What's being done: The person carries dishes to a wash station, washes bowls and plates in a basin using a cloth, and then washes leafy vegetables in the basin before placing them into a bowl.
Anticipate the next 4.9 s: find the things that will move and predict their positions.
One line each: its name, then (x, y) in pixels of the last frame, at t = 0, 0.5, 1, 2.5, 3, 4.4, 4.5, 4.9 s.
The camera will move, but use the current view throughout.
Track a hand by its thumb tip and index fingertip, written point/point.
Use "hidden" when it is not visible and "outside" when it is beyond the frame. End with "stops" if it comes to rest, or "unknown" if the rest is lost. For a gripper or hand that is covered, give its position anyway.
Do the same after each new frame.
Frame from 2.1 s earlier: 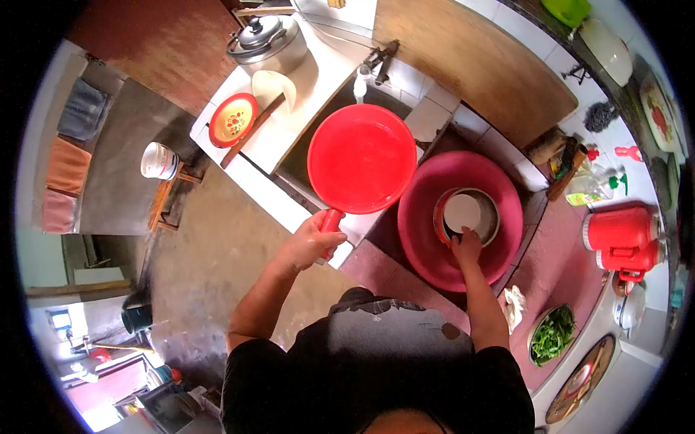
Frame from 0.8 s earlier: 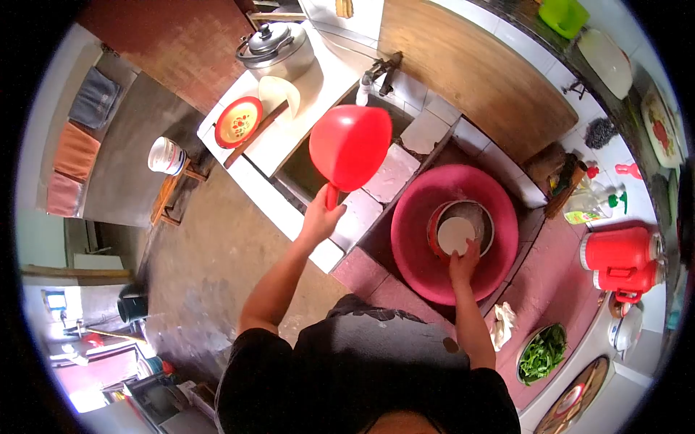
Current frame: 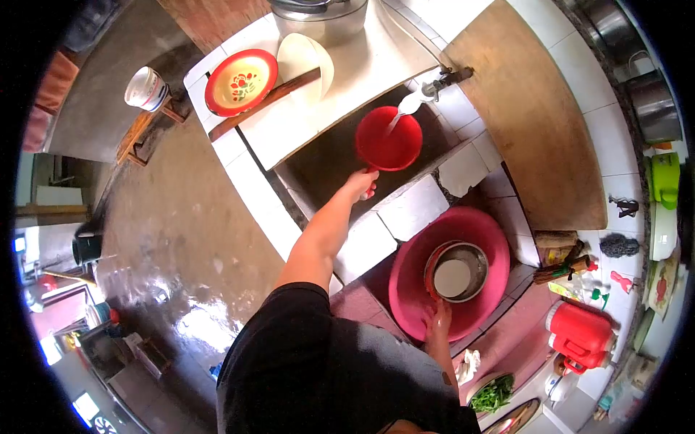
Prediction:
red plastic water ladle: (389, 139) (396, 137) (404, 125) (403, 130) (400, 139) (439, 229) (447, 231) (374, 147)
left hand: (378, 172)/(377, 175) (387, 174)/(384, 173) (396, 174)/(390, 172) (391, 179)/(386, 169) (387, 186)/(384, 182) (395, 298)/(414, 273) (401, 298)/(426, 279) (349, 229)/(357, 198)
right hand: (440, 301)/(442, 299) (430, 300)/(436, 298) (403, 322)/(415, 313) (404, 321)/(412, 313) (404, 321)/(411, 312) (430, 273)/(428, 267) (432, 272)/(430, 267) (426, 292)/(423, 292)

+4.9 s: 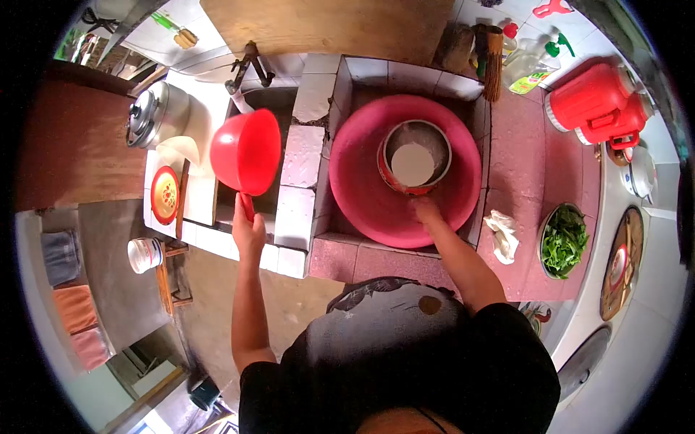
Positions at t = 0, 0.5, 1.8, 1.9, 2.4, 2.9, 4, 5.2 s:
red plastic water ladle: (247, 151) (270, 164) (361, 162) (352, 140) (298, 86) stops
small white bowl: (412, 165) (412, 165) (412, 165) (412, 165) (412, 165) (384, 166) (412, 181) (609, 308)
steel bowl: (419, 150) (419, 150) (419, 150) (419, 150) (419, 150) (390, 150) (379, 157) hidden
left hand: (255, 213)/(238, 192) (275, 191)/(277, 191) (312, 240)/(307, 218) (310, 221)/(304, 200) (280, 135)/(294, 136) (383, 192)/(374, 173) (382, 173)/(378, 170) (440, 205)/(432, 202)
right hand: (410, 201)/(408, 203) (414, 203)/(414, 206) (398, 188)/(395, 184) (403, 195)/(398, 191) (412, 169)/(410, 167) (427, 157)/(443, 153) (404, 205)/(412, 175) (598, 313)/(611, 311)

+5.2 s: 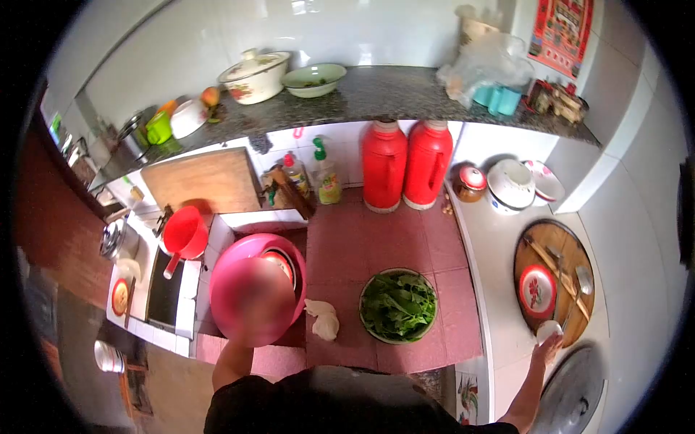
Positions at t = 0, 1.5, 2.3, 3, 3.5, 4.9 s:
steel bowl: hidden (220, 274) (221, 260) (253, 294) (238, 263) (342, 256)
red and white floral plate: (278, 268) (279, 274) (242, 286) (210, 286) hidden (321, 225)
shallow steel plate: (288, 257) (283, 249) (244, 286) (200, 301) (202, 300) (315, 257)
left hand: (275, 306)/(274, 306) (214, 279)/(215, 276) (213, 281)/(215, 268) (185, 303)/(184, 300) (185, 302)/(185, 295) (233, 301)/(229, 291)
right hand: (542, 345)/(557, 332) (285, 287)/(290, 286) (271, 296)/(266, 284) (278, 304)/(282, 306) (264, 279)/(266, 259) (337, 263)/(329, 260)

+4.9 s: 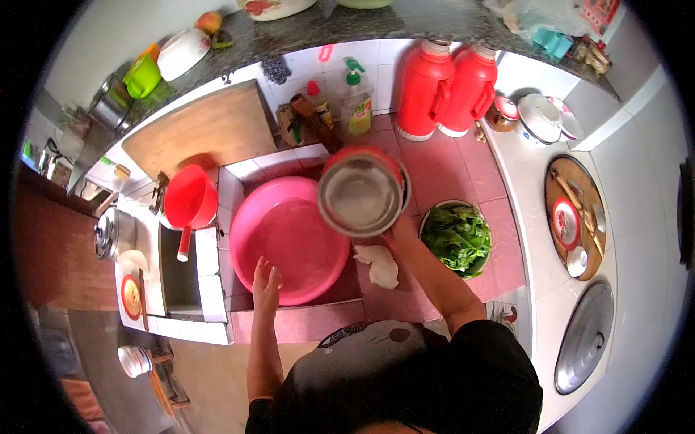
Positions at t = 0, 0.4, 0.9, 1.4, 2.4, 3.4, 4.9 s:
red and white floral plate: (364, 158) (364, 169) (389, 168) stops
shallow steel plate: (361, 196) (394, 150) stops
red-rimmed yellow floral plate: (131, 296) (131, 296) (131, 296) (131, 296) (209, 318) (284, 251) (282, 247)
white dishcloth: (378, 265) (378, 265) (378, 265) (378, 265) (372, 258) (304, 237) (285, 247)
left hand: (275, 268)/(264, 257) (300, 278)/(288, 263) (292, 303)/(284, 293) (145, 316)/(143, 316) (196, 323)/(197, 315) (282, 261)/(281, 252) (283, 267)/(276, 255)
right hand: (392, 200)/(379, 197) (392, 183)/(394, 176) (360, 229)/(355, 225) (358, 258)/(357, 245) (365, 255)/(372, 239) (286, 249)/(287, 238) (278, 265)/(278, 263)

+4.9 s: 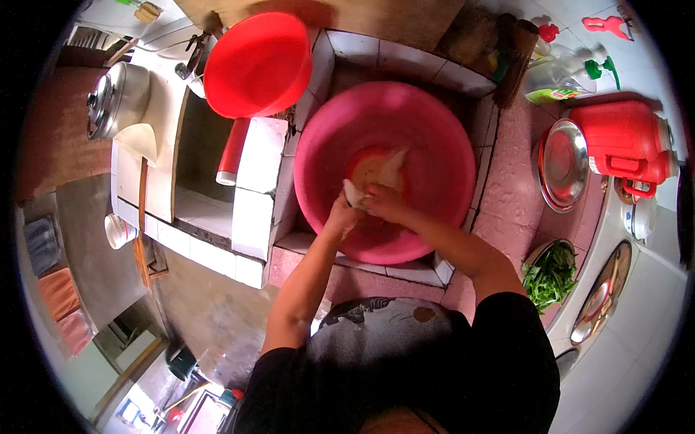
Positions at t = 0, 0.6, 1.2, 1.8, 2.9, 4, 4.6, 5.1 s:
red-rimmed yellow floral plate: (375, 179) (370, 176) (382, 177) (384, 169) (451, 166) (568, 167) stops
white dishcloth: (378, 179) (386, 172) (390, 177) (373, 185) (419, 216) (431, 246) (418, 230) (394, 227)
left hand: (368, 209)/(362, 186) (368, 204)/(361, 185) (394, 207)/(383, 186) (380, 216)/(384, 200) (431, 216)/(431, 204) (430, 262)/(437, 247) (400, 247)/(404, 219) (377, 191)/(396, 189)
right hand: (363, 204)/(361, 198) (358, 198)/(357, 186) (399, 166)/(398, 154) (382, 196)/(382, 178) (427, 202)/(422, 196) (463, 238)/(451, 223) (451, 229)/(433, 214) (368, 243)/(384, 247)

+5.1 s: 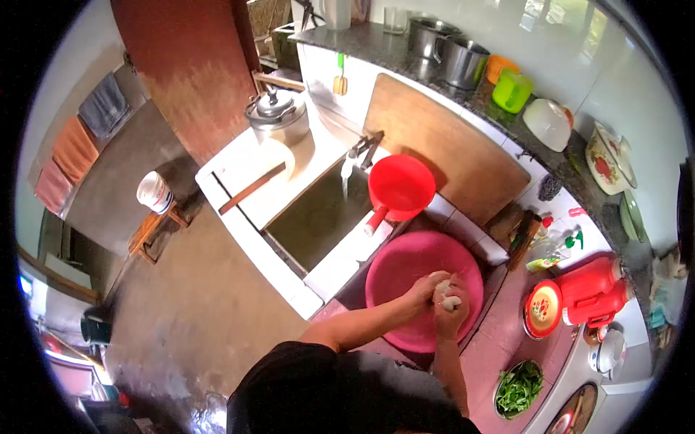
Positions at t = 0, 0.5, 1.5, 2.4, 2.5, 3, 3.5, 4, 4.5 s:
red plastic water ladle: (401, 188) (401, 188) (401, 188) (401, 188) (401, 188) (401, 188) (352, 197) (317, 216) (336, 222)
white dishcloth: (446, 295) (464, 301) (467, 346) (487, 366) stops
cream enamel bowl: (519, 390) (519, 390) (519, 390) (516, 389) (516, 389) (495, 324) (456, 274) (433, 285) (423, 278)
leafy green vegetables: (520, 388) (520, 388) (520, 388) (512, 388) (513, 391) (488, 324) (410, 304) stops
left hand: (447, 273)/(451, 279) (475, 301)/(481, 291) (463, 342)/(463, 336) (463, 372)/(469, 361) (450, 366)/(452, 360) (375, 195)/(388, 210) (338, 251)/(339, 238) (306, 244)/(308, 236) (332, 239)/(330, 239)
right hand: (439, 292)/(448, 293) (480, 284)/(469, 276) (490, 345)/(485, 338) (498, 403)/(499, 398) (497, 408)/(498, 403) (493, 350)/(496, 344) (471, 296)/(482, 278) (443, 313)/(456, 293) (432, 300)/(445, 288)

